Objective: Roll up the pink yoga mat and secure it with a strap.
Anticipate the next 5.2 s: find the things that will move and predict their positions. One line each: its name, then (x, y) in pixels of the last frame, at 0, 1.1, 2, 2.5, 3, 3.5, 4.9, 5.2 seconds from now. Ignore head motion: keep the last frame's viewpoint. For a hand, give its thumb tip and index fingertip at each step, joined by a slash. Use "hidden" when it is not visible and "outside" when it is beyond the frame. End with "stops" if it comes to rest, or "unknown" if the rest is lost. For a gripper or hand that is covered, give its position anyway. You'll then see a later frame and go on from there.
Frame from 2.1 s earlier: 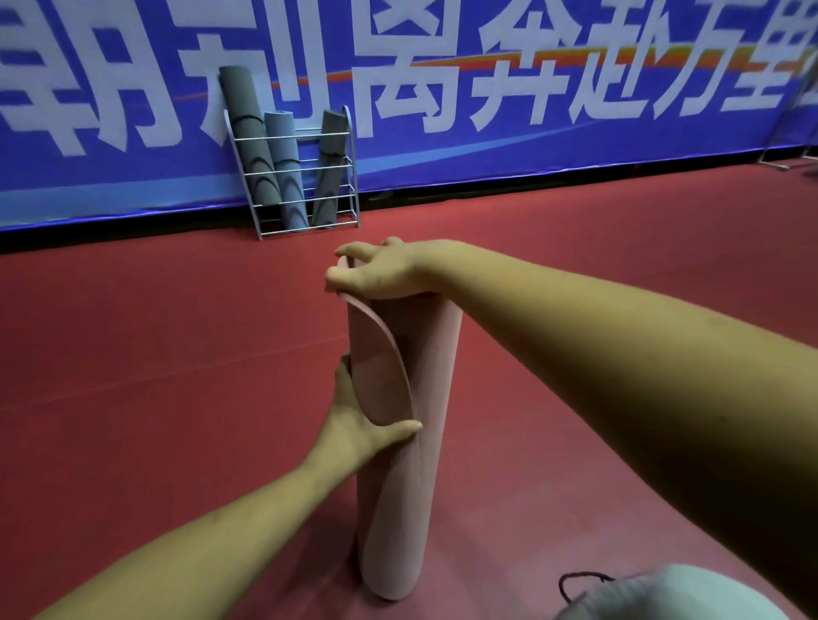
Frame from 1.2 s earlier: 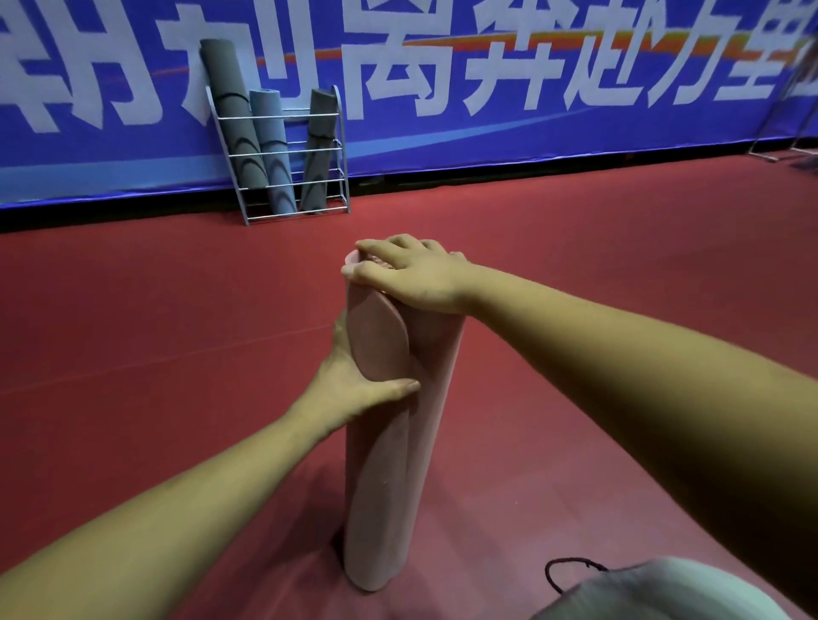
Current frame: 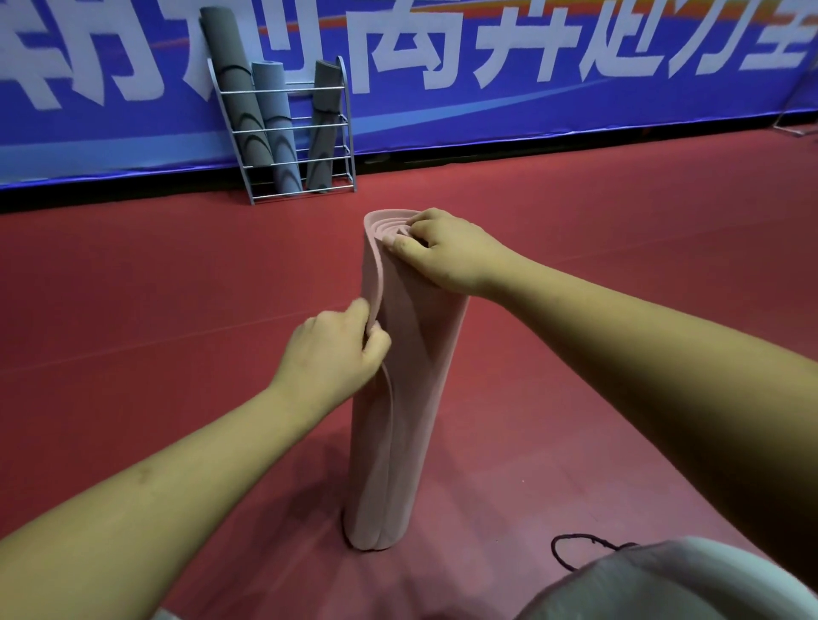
pink yoga mat: (399, 390) (400, 394) (410, 402) (474, 389) (560, 367) (536, 337) (541, 371) (486, 355)
black elastic strap: (584, 548) (584, 548) (584, 548) (584, 548) (584, 548) (584, 548) (584, 479) (608, 396)
left hand: (377, 321)/(354, 329) (413, 349)/(366, 346) (439, 372)/(381, 290) (516, 365)/(446, 276) (614, 353)/(531, 277) (579, 322)/(526, 236) (586, 398)/(572, 315) (522, 346)/(485, 269)
right hand: (389, 233)/(410, 259) (388, 273)/(407, 256) (383, 250)/(396, 236) (445, 248)/(473, 236) (552, 241)/(556, 204) (564, 198)/(567, 175) (596, 487)/(594, 480) (602, 374)/(590, 378)

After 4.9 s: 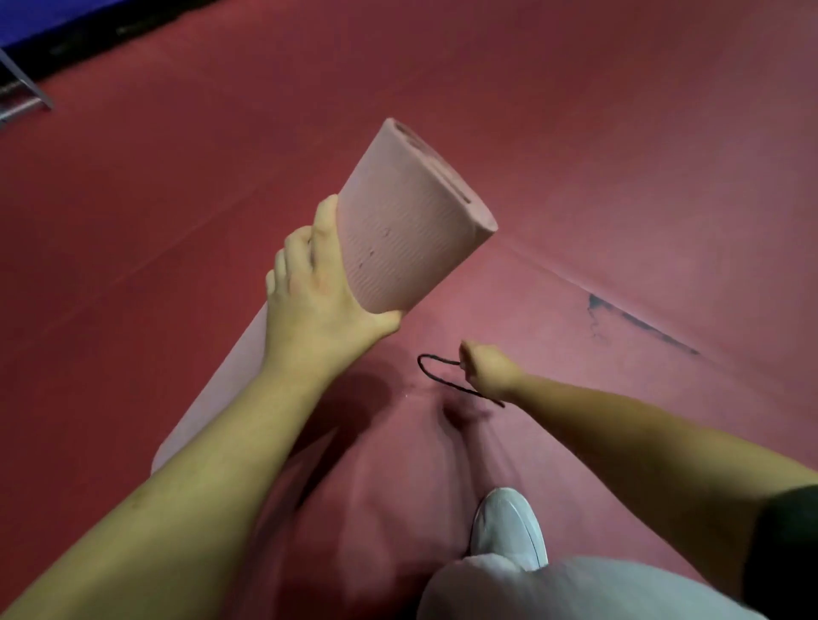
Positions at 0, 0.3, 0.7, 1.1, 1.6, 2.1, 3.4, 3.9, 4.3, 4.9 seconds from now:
pink yoga mat: (320, 307) (188, 347) (38, 418) (1, 462) outside outside outside outside outside outside
black elastic strap: (454, 377) (401, 323) hidden hidden hidden hidden outside outside outside outside
left hand: (399, 312)/(325, 197) (244, 299)/(65, 183) (95, 346)/outside (70, 376)/outside outside outside outside outside outside outside
right hand: (471, 371)/(468, 363) (403, 270)/(388, 286) unknown

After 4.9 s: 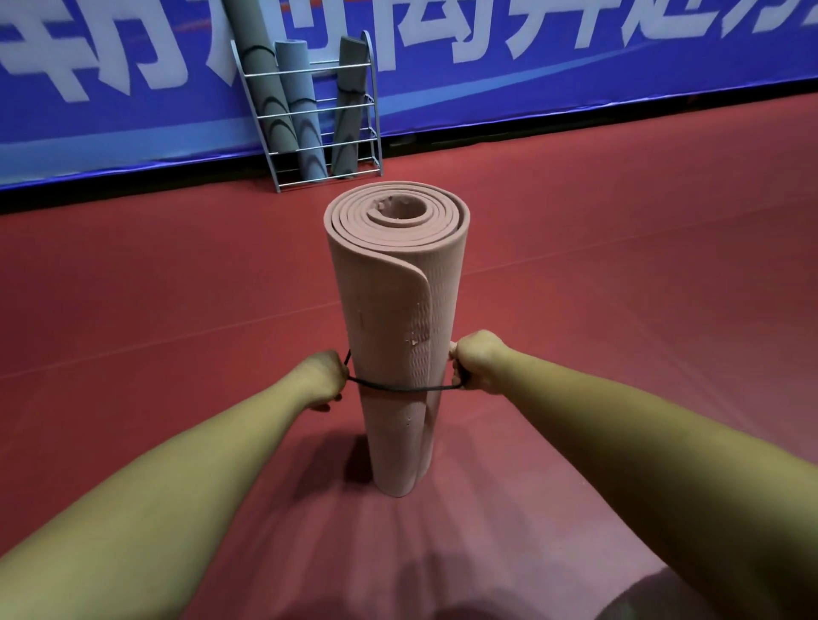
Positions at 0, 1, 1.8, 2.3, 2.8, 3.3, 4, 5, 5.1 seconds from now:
pink yoga mat: (399, 352) (399, 268) outside outside outside outside outside outside outside
black elastic strap: (403, 386) (393, 292) outside outside outside outside outside outside outside
small dark gray yoga mat: (349, 106) (349, 106) (349, 106) (349, 106) (349, 106) (349, 106) (349, 106) (332, 89) (325, 89)
left hand: (338, 375)/(340, 376) (397, 260)/(378, 258) outside outside outside outside outside (321, 43)/(328, 51) (316, 45)/(323, 52)
right hand: (455, 353)/(451, 362) (400, 286)/(410, 267) outside outside outside outside outside outside outside

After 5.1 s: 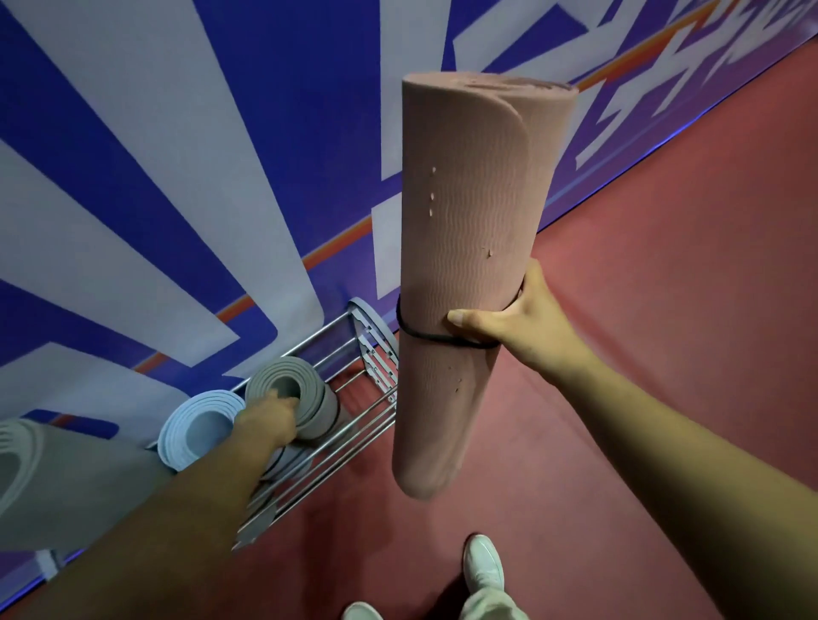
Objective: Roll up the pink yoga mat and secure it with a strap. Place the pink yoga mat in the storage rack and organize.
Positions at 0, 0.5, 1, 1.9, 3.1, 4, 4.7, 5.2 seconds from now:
pink yoga mat: (458, 294) (392, 227) (335, 261) (339, 359) (330, 373) stops
black elastic strap: (442, 339) (377, 285) (317, 315) (334, 402) hidden hidden hidden hidden
large gray-green yoga mat: (83, 483) (83, 483) (83, 483) (83, 483) (92, 491) (136, 465) (166, 473) (155, 471)
light blue yoga mat: (208, 435) (208, 435) (208, 435) (208, 435) (258, 422) (278, 425) (268, 423) (263, 425)
small dark gray yoga mat: (294, 399) (285, 407) (285, 418) (286, 412) (261, 413) stops
left hand: (287, 422)/(294, 399) (268, 457)/(277, 415) (265, 472)/(285, 423) (302, 448)/(286, 423) (60, 464)/(31, 439) (24, 573)/(47, 515) (148, 505)/(136, 487) (168, 460)/(135, 440)
right hand: (451, 316)/(494, 262) (379, 258)/(452, 200) (312, 297)/(389, 229) (328, 396)/(360, 349) (181, 499)/(194, 446) (227, 483)/(225, 480) (234, 471)/(229, 465) (228, 471)/(224, 455)

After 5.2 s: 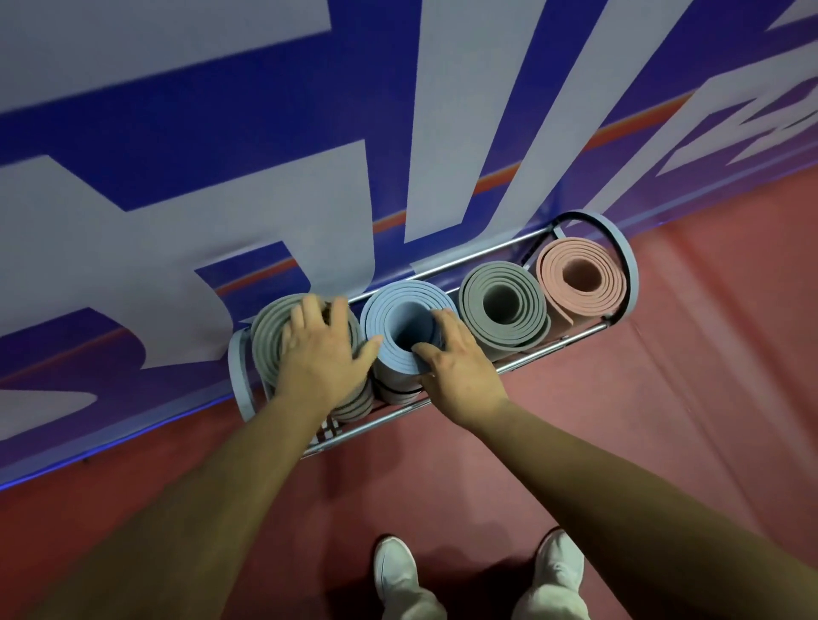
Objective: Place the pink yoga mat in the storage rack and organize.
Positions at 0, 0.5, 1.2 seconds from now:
large gray-green yoga mat: (311, 352) (310, 349) (295, 360)
small dark gray yoga mat: (501, 312) (501, 312) (483, 298)
left hand: (380, 339)/(341, 308) (381, 369)/(379, 321) (411, 369)/(378, 331)
right hand: (427, 370)/(421, 352) (439, 349)/(427, 324) (488, 321)/(487, 295)

